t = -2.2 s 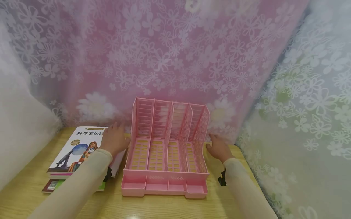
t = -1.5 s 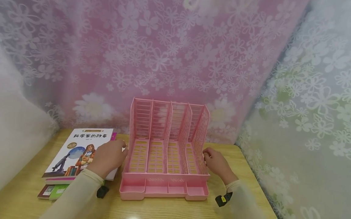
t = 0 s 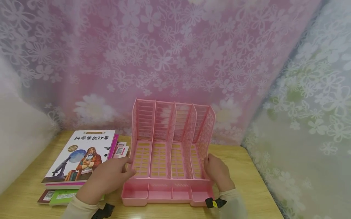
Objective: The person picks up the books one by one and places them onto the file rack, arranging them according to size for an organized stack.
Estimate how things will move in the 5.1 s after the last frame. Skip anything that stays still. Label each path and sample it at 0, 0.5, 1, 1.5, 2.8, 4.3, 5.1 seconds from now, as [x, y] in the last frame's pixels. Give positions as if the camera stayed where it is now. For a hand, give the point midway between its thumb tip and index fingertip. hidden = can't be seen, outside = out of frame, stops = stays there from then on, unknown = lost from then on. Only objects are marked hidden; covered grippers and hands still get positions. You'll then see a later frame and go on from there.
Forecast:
white illustrated book with blue back panel: [81, 156] [81, 156] [81, 156] [81, 156] [84, 154] [88, 155] [94, 131]
left hand: [140, 167] [134, 177] [133, 176] [134, 176] [107, 164] [109, 166] [96, 141]

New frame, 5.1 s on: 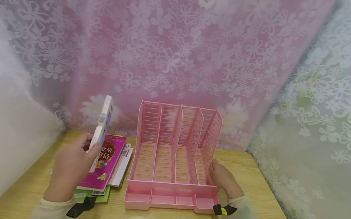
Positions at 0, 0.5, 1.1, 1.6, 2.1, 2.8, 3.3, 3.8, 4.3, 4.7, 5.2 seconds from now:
white illustrated book with blue back panel: [101, 131] [98, 126] [94, 135] [99, 132] [101, 132] [105, 132] [108, 133] [110, 133] [106, 125] [88, 113] [94, 118]
left hand: [102, 141] [94, 140] [103, 138] [108, 149] [111, 148] [114, 147] [115, 148] [117, 147] [116, 141] [105, 128] [111, 131]

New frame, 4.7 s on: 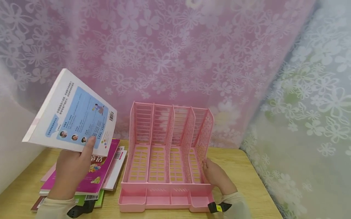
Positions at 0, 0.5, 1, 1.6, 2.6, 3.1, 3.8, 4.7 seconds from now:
white illustrated book with blue back panel: [77, 117] [82, 121] [85, 130] [110, 127] [95, 126] [127, 135] [138, 147] [131, 151]
left hand: [95, 131] [102, 134] [109, 138] [119, 137] [107, 139] [132, 145] [140, 154] [132, 155]

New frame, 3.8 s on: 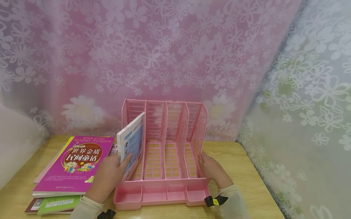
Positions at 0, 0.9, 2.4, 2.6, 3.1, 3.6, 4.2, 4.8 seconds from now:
white illustrated book with blue back panel: [132, 144] [125, 148] [127, 141] [126, 143] [131, 142] [133, 140] [137, 141] [140, 142]
left hand: [134, 151] [126, 153] [126, 145] [126, 146] [129, 150] [129, 153] [134, 155] [140, 158]

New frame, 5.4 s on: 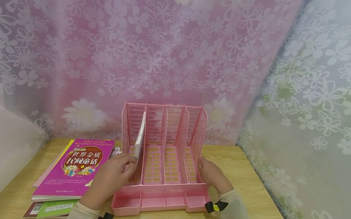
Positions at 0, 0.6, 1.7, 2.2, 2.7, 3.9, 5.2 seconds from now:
magenta book: [77, 166] [77, 166] [77, 166] [77, 166] [77, 167] [77, 132] [81, 144]
left hand: [141, 164] [143, 164] [102, 168] [101, 168] [103, 168] [77, 138] [91, 146]

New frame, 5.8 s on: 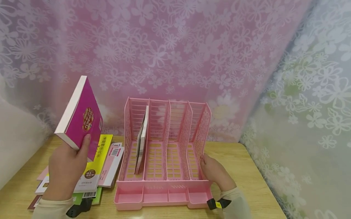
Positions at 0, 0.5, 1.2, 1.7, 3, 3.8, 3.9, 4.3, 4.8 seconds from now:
magenta book: [84, 119] [93, 133] [94, 133] [96, 134] [85, 118] [94, 123] [105, 124] [113, 127] [123, 131]
left hand: [92, 134] [98, 143] [97, 138] [98, 138] [89, 132] [96, 136] [105, 136] [116, 138] [125, 140]

